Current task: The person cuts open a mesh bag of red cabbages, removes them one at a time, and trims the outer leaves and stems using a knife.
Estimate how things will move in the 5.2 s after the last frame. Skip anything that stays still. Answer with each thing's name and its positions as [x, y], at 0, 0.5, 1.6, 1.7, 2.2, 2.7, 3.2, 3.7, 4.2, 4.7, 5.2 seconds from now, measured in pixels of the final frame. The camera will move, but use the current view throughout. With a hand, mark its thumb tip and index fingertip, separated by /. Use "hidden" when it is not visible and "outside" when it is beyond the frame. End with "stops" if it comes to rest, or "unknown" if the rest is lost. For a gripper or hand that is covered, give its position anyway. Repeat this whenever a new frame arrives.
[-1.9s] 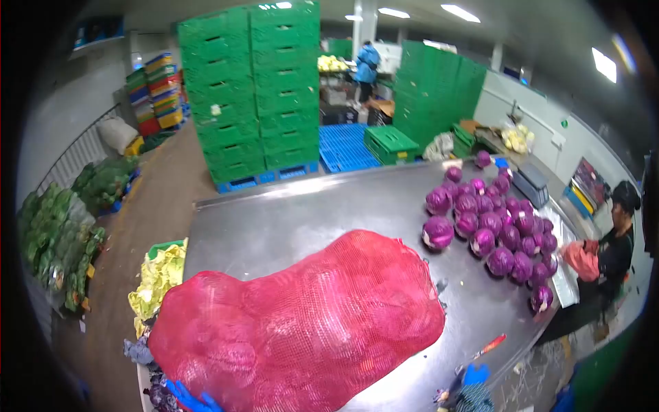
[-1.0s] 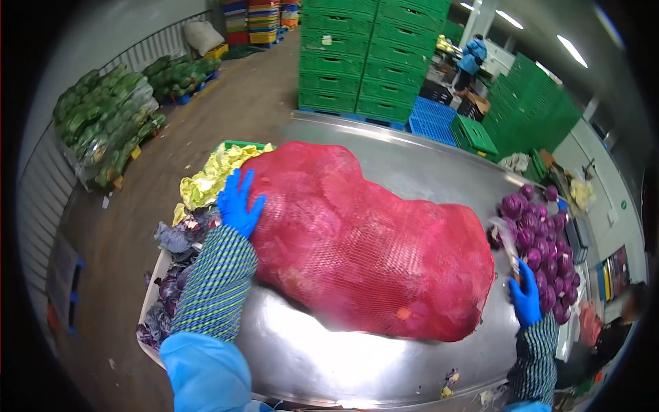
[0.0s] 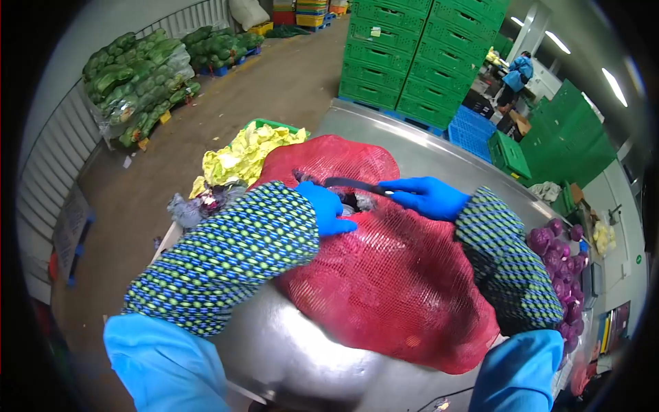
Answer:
red mesh bag of cabbages: [376, 257] [374, 263] [369, 278] [369, 278] [326, 249] [355, 258] [372, 272] [398, 248] [388, 262] stops
red-handled curved knife: [373, 188] [487, 292] [481, 410] [475, 400] [256, 245] [212, 250] [481, 358] [510, 321] [512, 359] [329, 345] [295, 392]
red cabbage: hidden hidden hidden hidden hidden [264, 252] [264, 252] [264, 252] [307, 263] [273, 345] [278, 366]
left hand: [355, 228]/[335, 218] [386, 327]/[365, 314] [326, 394]/[345, 380] [316, 368]/[343, 354] [239, 311]/[238, 303] [243, 330]/[249, 322] [304, 348]/[303, 345] [357, 345]/[367, 331] [296, 299]/[271, 257] [280, 367]/[265, 332] [275, 382]/[274, 344]
right hand: [395, 200]/[384, 186] [504, 309]/[492, 295] outside/[479, 404] outside/[469, 399] [264, 228]/[251, 234] [208, 249]/[209, 251] [462, 351]/[484, 355] [488, 328]/[499, 320] [493, 355]/[497, 352] [295, 359]/[312, 337] outside/[303, 398]

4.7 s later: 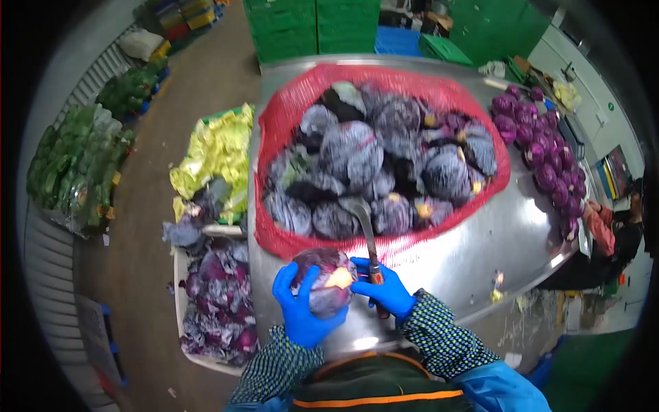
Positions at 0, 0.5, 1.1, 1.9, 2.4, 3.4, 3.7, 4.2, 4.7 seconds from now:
red-handled curved knife: [372, 252] [367, 322] [380, 296] [404, 307] [385, 311] [419, 295] [427, 306] [430, 278] [447, 315]
red cabbage: [323, 281] [338, 309] [335, 305] [352, 297] [370, 305] [390, 298] [382, 299] [384, 299] [390, 299]
left hand: [342, 300]/[311, 266] [345, 327]/[323, 286] [343, 325]/[328, 284] [363, 326]/[371, 282] [374, 324]/[364, 284] [387, 322]/[371, 279] [379, 323]/[373, 277] [382, 320]/[373, 276] [381, 319]/[382, 279]
right hand: [350, 282]/[353, 256] [375, 347]/[378, 324] [375, 311]/[381, 306] [393, 325]/[411, 307] [389, 332]/[392, 314] [410, 305]/[419, 291] [417, 322]/[421, 307] [429, 294]/[434, 276] [429, 315]/[427, 313]

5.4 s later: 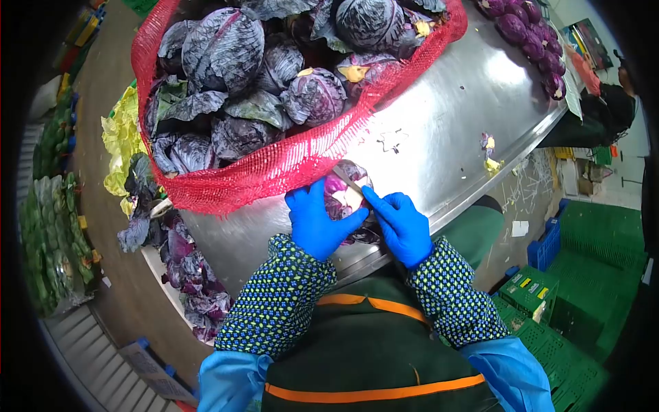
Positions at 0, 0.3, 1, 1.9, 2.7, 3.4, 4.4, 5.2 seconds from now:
red-handled curved knife: [360, 192] [386, 162] [369, 207] [342, 225] [354, 228] [366, 195] [332, 223] [346, 197]
red cabbage: [347, 192] [341, 193] [342, 220] [313, 238] [321, 239] [313, 232] [312, 232] [314, 237]
small magenta cabbage leaf: hidden [369, 160] [282, 196] stops
large magenta cabbage leaf: hidden hidden hidden [283, 238] [251, 240] stops
left hand: [361, 217]/[326, 167] [354, 219]/[316, 171] [337, 249]/[313, 228] [281, 247]/[281, 227] [339, 278]/[300, 216] [332, 256]/[289, 204] [338, 250]/[289, 202] [329, 263]/[286, 211]
right hand: [379, 217]/[367, 191] [377, 175]/[380, 160] [349, 244]/[363, 195] [335, 266]/[335, 211] [371, 258]/[364, 229] [374, 224]/[363, 200] [351, 249]/[341, 224] [336, 218]/[356, 194]

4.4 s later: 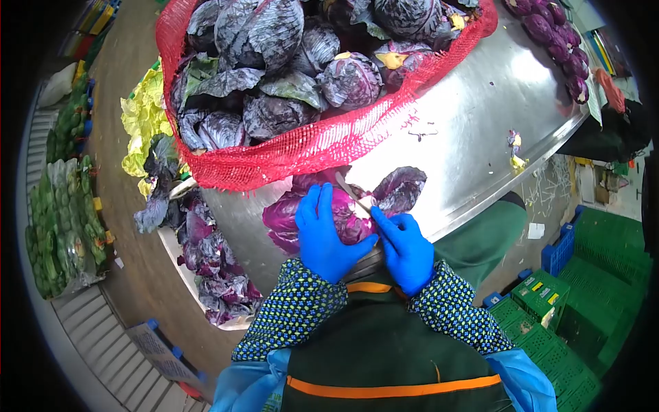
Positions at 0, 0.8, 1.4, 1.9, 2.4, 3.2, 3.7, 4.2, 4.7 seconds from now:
red-handled curved knife: [366, 208] [380, 183] [435, 207] [415, 211] [402, 245] [433, 184] [411, 190] [475, 237] [383, 204]
red cabbage: [345, 216] [346, 224] [392, 236] [377, 251] [362, 250] [350, 247] [353, 248] [347, 235] [363, 245]
small purple leaf scrap: hidden hidden hidden hidden hidden hidden hidden [449, 243] [442, 100]
left hand: [370, 237]/[324, 185] [360, 249]/[319, 193] [375, 265]/[372, 203] [329, 194]/[342, 192] [333, 240]/[352, 211] [316, 219]/[354, 202] [324, 213]/[356, 204] [342, 237]/[350, 202] [367, 281]/[331, 202]
right hand: [383, 236]/[375, 210] [370, 204]/[390, 181] [440, 233]/[399, 191] [421, 236]/[390, 213] [399, 254]/[392, 211] [412, 202]/[402, 191] [399, 225]/[388, 210] [454, 210]/[449, 193] [380, 225]/[367, 200]

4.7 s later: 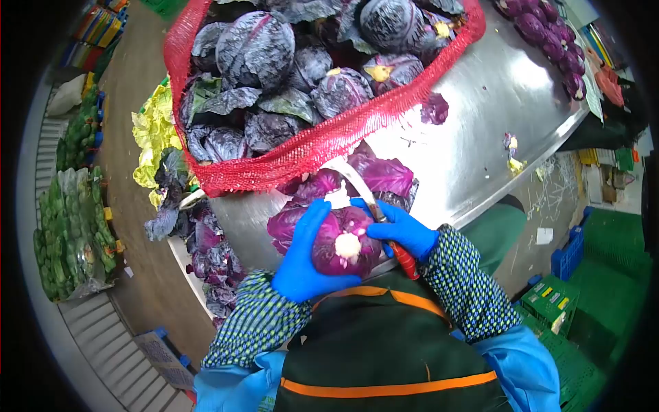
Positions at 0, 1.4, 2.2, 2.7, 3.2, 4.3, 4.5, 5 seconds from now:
red-handled curved knife: [374, 209] [420, 210] [422, 221] [475, 242] [508, 137] [369, 143] [360, 215] [346, 229]
red cabbage: [346, 243] [368, 235] [370, 248] [469, 193] [547, 48] stops
red cabbage: [255, 51] [255, 51] [255, 51] [255, 51] [255, 51] [272, 168] [309, 237] [316, 223]
small purple leaf scrap: [433, 108] [433, 108] [433, 108] [433, 108] [415, 161] hidden hidden hidden
left hand: [357, 282]/[324, 208] [357, 271]/[343, 209] [349, 282]/[355, 218] [302, 235]/[291, 241] [411, 223]/[420, 177] [271, 206]/[206, 132] [322, 264]/[276, 216] [333, 246]/[285, 205]
right hand: [370, 229]/[360, 206] [402, 237]/[390, 201] [399, 258]/[392, 213] [493, 192]/[473, 178] [498, 133]/[497, 133] [319, 177]/[323, 134] [345, 240]/[348, 213] [357, 245]/[360, 233]

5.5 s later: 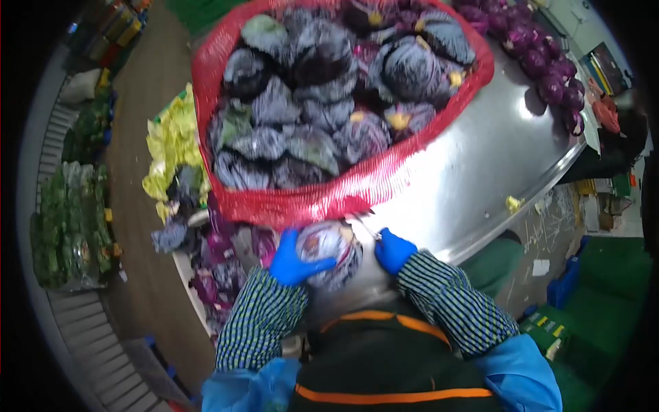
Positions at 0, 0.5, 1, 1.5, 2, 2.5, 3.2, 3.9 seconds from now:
red-handled curved knife: [373, 234] [445, 248] [393, 237] [445, 211] [421, 228] [405, 221] [415, 252] [432, 214]
red cabbage: [329, 253] [366, 242] [377, 230] [362, 247] [388, 249] [379, 261] [394, 251] [345, 241]
round gray-purple cabbage leaf: hidden [424, 245] [486, 120] stops
narrow magenta cabbage leaf: hidden hidden hidden [415, 222] [463, 179] stops
left hand: [337, 265]/[316, 224] [369, 275]/[358, 228] [391, 248]/[358, 209] [362, 276]/[347, 223] [401, 269]/[377, 223] [385, 287]/[365, 237] [415, 276]/[392, 233] [346, 281]/[302, 220]
right hand: [377, 243]/[382, 239] [426, 253]/[438, 231] [412, 260]/[401, 239] [429, 219]/[437, 207] [423, 253]/[423, 229] [398, 237]/[403, 222] [431, 272]/[429, 251] [410, 232]/[425, 208]

